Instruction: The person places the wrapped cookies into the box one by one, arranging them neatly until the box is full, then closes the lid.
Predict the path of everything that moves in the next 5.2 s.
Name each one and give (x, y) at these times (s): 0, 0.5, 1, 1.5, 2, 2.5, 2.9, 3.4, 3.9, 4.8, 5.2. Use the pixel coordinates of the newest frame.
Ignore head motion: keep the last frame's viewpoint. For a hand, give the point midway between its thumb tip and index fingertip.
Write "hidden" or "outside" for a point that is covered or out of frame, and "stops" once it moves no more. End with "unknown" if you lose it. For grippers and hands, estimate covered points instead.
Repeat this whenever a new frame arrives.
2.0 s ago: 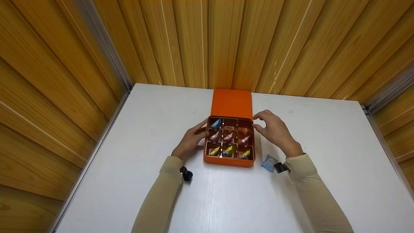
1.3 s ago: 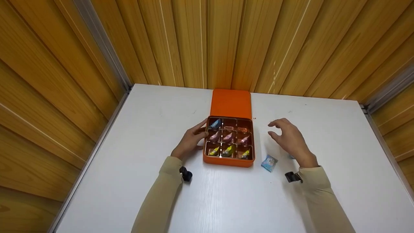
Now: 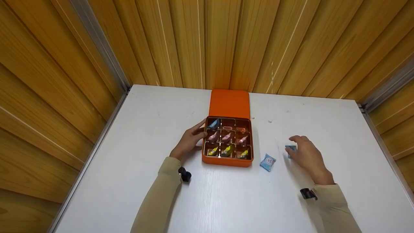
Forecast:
blue wrapped cookie: (291, 150) (291, 149) (288, 150) (287, 149) (288, 149) (291, 147) (290, 147) (289, 147) (288, 145) (282, 138) (279, 134)
right hand: (292, 146) (294, 151) (292, 154) (290, 153) (292, 152) (296, 150) (295, 149) (293, 148) (291, 147) (285, 140) (282, 136)

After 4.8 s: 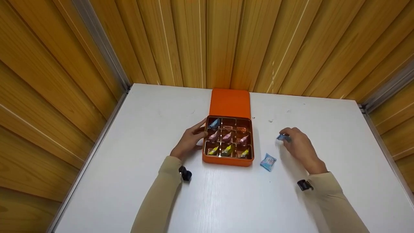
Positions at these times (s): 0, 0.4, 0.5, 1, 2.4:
blue wrapped cookie: (283, 137) (280, 133) (279, 131) (274, 125) (250, 116)
right hand: (286, 140) (283, 135) (282, 134) (277, 128) (251, 119)

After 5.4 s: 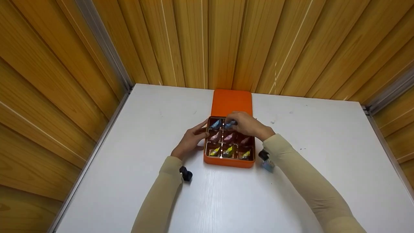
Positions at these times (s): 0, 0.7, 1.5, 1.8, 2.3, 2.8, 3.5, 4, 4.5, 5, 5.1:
right hand: (231, 128) (231, 129) (233, 128) (236, 128) (242, 129) (250, 131) (259, 139) (265, 145) (267, 153) (268, 162) (269, 164)

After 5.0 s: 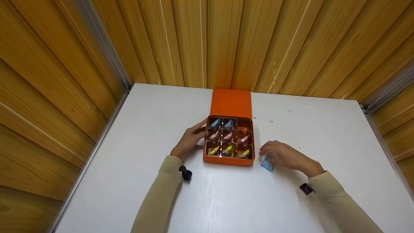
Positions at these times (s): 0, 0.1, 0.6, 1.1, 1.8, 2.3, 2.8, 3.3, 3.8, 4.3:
blue wrapped cookie: (267, 164) (267, 164) (267, 165) (267, 166) (270, 157) (271, 156) (272, 155) (272, 151) (271, 145) (269, 138)
right hand: (268, 161) (268, 162) (272, 167) (272, 168) (273, 161) (274, 159) (274, 158) (275, 154) (274, 148) (272, 141)

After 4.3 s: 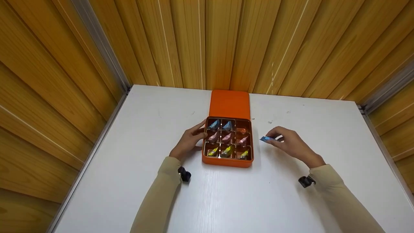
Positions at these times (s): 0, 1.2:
blue wrapped cookie: (267, 139) (253, 124)
right hand: (270, 142) (256, 128)

